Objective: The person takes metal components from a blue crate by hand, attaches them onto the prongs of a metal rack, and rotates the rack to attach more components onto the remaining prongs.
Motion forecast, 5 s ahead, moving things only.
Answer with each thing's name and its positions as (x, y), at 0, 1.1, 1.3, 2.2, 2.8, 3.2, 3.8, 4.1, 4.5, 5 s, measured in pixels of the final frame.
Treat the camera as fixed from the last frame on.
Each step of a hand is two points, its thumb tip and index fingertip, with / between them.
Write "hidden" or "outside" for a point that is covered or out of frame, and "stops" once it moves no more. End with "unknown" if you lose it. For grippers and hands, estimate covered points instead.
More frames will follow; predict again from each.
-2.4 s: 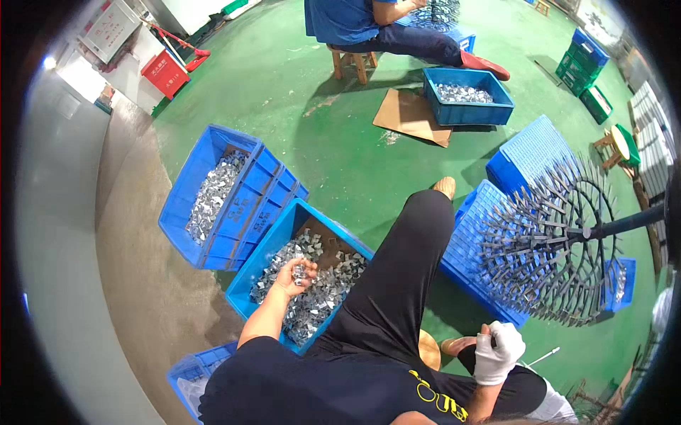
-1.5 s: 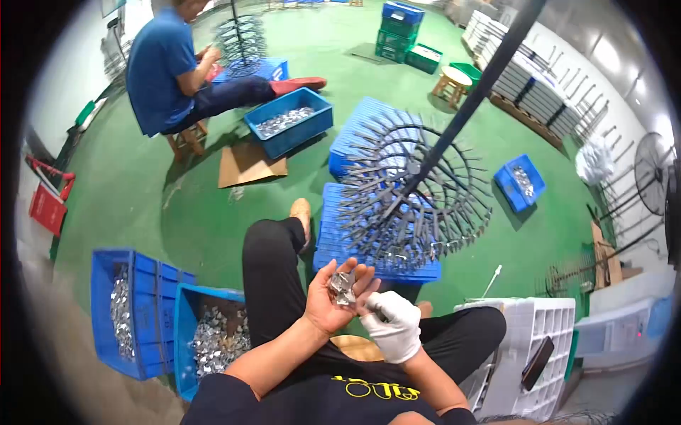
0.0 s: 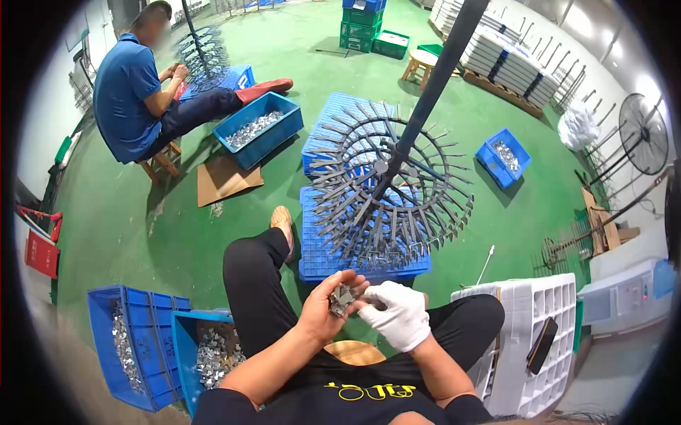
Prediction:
handful of silver metal components: (340, 300) (345, 280) (360, 286) (366, 256) (369, 256) (366, 260) (333, 295) (332, 303) (338, 292) (345, 255)
small silver metal bracket: hidden (379, 283) (391, 278) (394, 257) (394, 253) (393, 253) hidden hidden hidden hidden
small silver metal bracket: hidden hidden hidden hidden hidden hidden hidden (337, 292) (361, 277) (374, 259)
left hand: (337, 274)/(353, 274) (370, 281)/(371, 275) (371, 258)/(379, 264) (388, 236)/(381, 237) (391, 235)/(381, 236) (384, 232)/(382, 241) (325, 261)/(357, 273) (327, 262)/(355, 275) (351, 274)/(355, 275) (364, 231)/(362, 240)
right hand: (363, 306)/(368, 301) (382, 296)/(389, 294) (397, 282)/(402, 286) (398, 264)/(406, 272) (399, 259)/(406, 269) (399, 257)/(407, 268) (339, 302)/(336, 287) (344, 297)/(346, 285) (368, 282)/(372, 282) (376, 266)/(384, 273)

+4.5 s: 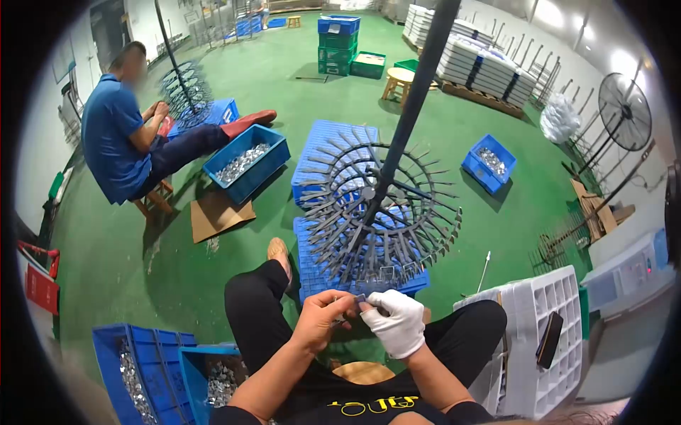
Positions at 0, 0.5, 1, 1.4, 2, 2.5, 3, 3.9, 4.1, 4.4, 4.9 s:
handful of silver metal components: (339, 317) (343, 281) (344, 276) (346, 275) (346, 275) (347, 276) (347, 276) (346, 275) (346, 277) (328, 281) (335, 265)
small silver metal bracket: (360, 301) (370, 283) (366, 275) (366, 273) (365, 272) (364, 273) (364, 272) (364, 270) (364, 270) hidden hidden
left hand: (350, 298)/(354, 299) (358, 257)/(357, 266) (366, 254)/(363, 257) (366, 253)/(364, 256) (366, 254)/(364, 256) (368, 253)/(364, 256) (368, 253)/(366, 257) (370, 252)/(362, 256) (369, 254)/(364, 258) (343, 254)/(346, 256) (348, 241)/(349, 246)
right hand: (367, 305)/(370, 304) (372, 289)/(381, 294) (369, 284)/(378, 288) (370, 278)/(380, 288) (370, 278)/(377, 288) (371, 278)/(378, 288) (371, 278)/(376, 285) (370, 274)/(375, 281) (369, 275)/(374, 282) (405, 233)/(412, 236) (378, 100)/(383, 100)

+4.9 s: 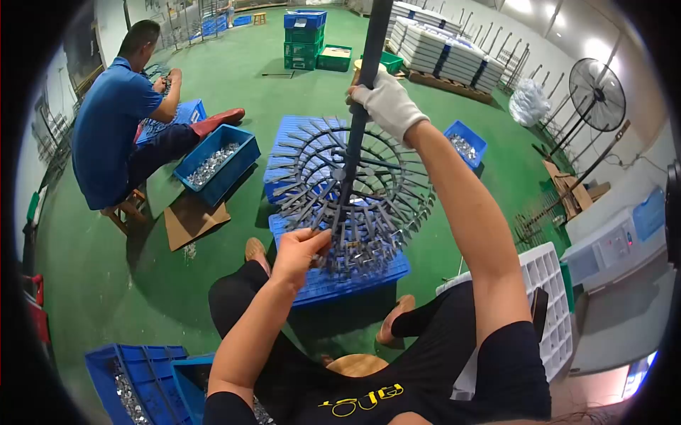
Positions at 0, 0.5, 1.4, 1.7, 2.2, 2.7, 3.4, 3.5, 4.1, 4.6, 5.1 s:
handful of silver metal components: (317, 258) (364, 313) (365, 308) (368, 307) (368, 306) (366, 307) (363, 307) (360, 305) (352, 305) (339, 289) (340, 286)
small silver metal bracket: hidden hidden hidden hidden hidden (377, 304) (369, 298) (370, 298) (368, 293) (358, 283) (355, 280)
left hand: (328, 233)/(329, 238) (360, 285)/(380, 294) (363, 285)/(382, 286) (369, 282)/(388, 284) (366, 284)/(385, 284) (368, 290)/(377, 295) (363, 280)/(374, 290) (356, 283)/(367, 292) (365, 292)/(363, 294) (346, 274)/(345, 275) (342, 275)/(340, 274)
right hand: (351, 89)/(356, 89) (385, 93)/(383, 93) (380, 305)/(381, 301) (381, 302)/(381, 297) (384, 305)/(383, 300) (382, 301)/(381, 306) (380, 295)/(376, 298) (380, 295)/(377, 298) (371, 292)/(372, 292) (360, 283)/(364, 286) (357, 280)/(361, 283)

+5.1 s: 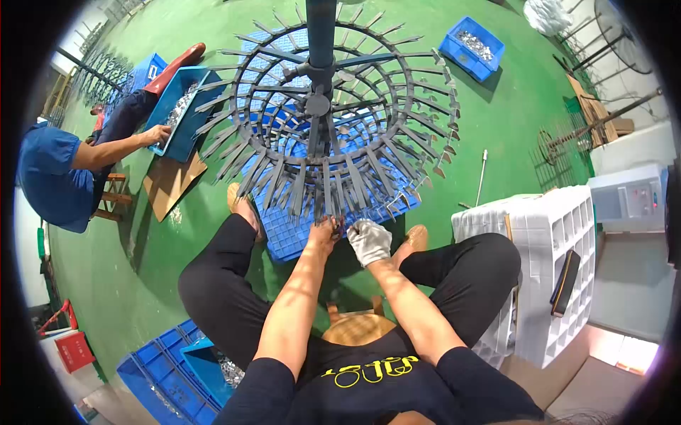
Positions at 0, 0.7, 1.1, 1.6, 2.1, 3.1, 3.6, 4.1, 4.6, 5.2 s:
handful of silver metal components: (335, 231) (335, 230) (335, 230) (327, 254) (325, 265) (323, 236) (322, 231) (323, 232) (325, 234) (329, 236)
small silver metal bracket: hidden hidden hidden hidden (340, 250) (332, 232) (335, 228) (334, 227) (339, 226) (343, 227)
left hand: (335, 216)/(334, 215) (335, 213)/(338, 212) (338, 212)/(338, 213) (314, 229)/(334, 239) (335, 246)/(337, 249) (328, 214)/(328, 219) (327, 212)/(324, 212) (325, 213)/(325, 211) (332, 214)/(329, 216) (336, 217)/(335, 216)
right hand: (351, 227)/(358, 230) (350, 224)/(357, 227) (350, 224)/(358, 228) (337, 251)/(344, 251) (342, 253)/(344, 249) (334, 236)/(341, 238) (335, 232)/(343, 234) (335, 229)/(342, 231) (337, 230)/(345, 231) (343, 230)/(351, 233)

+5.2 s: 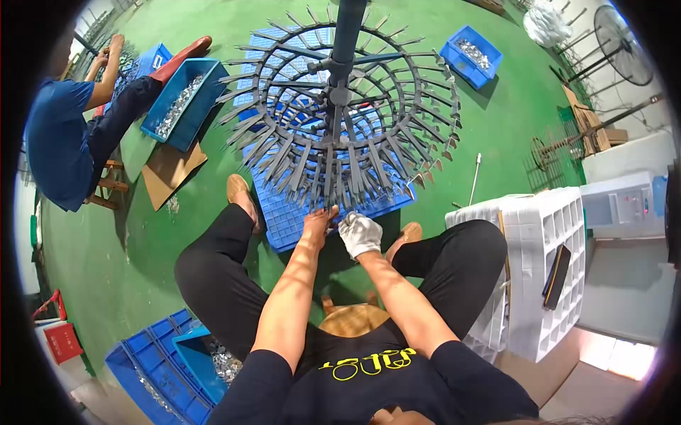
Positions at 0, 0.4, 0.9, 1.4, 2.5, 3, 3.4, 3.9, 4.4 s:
handful of silver metal components: (328, 227) (321, 231) (322, 250) (322, 248) (319, 252) (312, 238) (304, 228) (327, 242) (338, 238)
small silver metal bracket: hidden hidden hidden (330, 239) (331, 235) (329, 233) (332, 235) (351, 237) (352, 232)
left hand: (335, 208)/(335, 208) (323, 210)/(327, 215) (315, 226)/(333, 234) (321, 227)/(331, 231) (327, 234)/(329, 235) (316, 218)/(319, 222) (311, 206)/(307, 215) (334, 223)/(332, 225) (345, 219)/(339, 221)
right hand: (343, 221)/(350, 225) (342, 220)/(349, 225) (335, 241)/(339, 239) (335, 244)/(339, 241) (334, 238)/(335, 235) (331, 234)/(337, 235) (335, 236)/(342, 238) (354, 237)/(360, 238) (353, 233)/(358, 234)

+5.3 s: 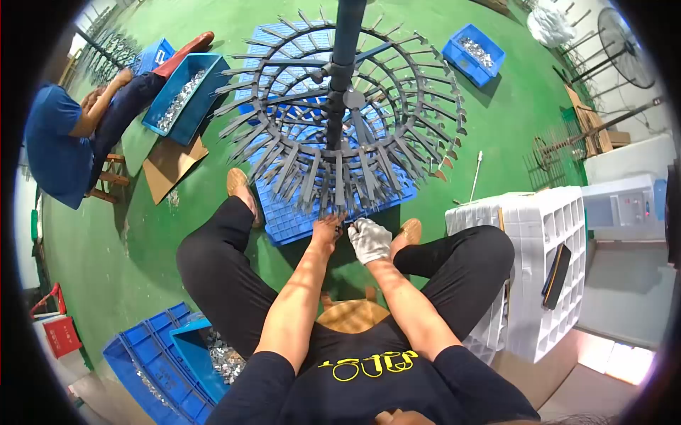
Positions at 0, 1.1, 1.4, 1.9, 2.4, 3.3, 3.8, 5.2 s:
handful of silver metal components: (338, 229) (340, 231) (340, 232) (328, 248) (326, 251) (324, 233) (325, 229) (327, 228)
small silver metal bracket: hidden hidden hidden hidden (334, 244) (335, 235) (334, 228) (335, 226)
left hand: (343, 213)/(338, 212) (341, 214)/(339, 212) (341, 209)/(341, 213) (322, 222)/(340, 237) (330, 231)/(338, 228) (329, 214)/(327, 217) (334, 213)/(323, 211) (334, 211)/(324, 211)
right hand: (350, 228)/(358, 229) (351, 223)/(358, 227) (350, 223)/(357, 226) (338, 246)/(339, 241) (331, 247)/(334, 254) (333, 236)/(340, 240) (335, 230)/(342, 234) (335, 230)/(342, 232)

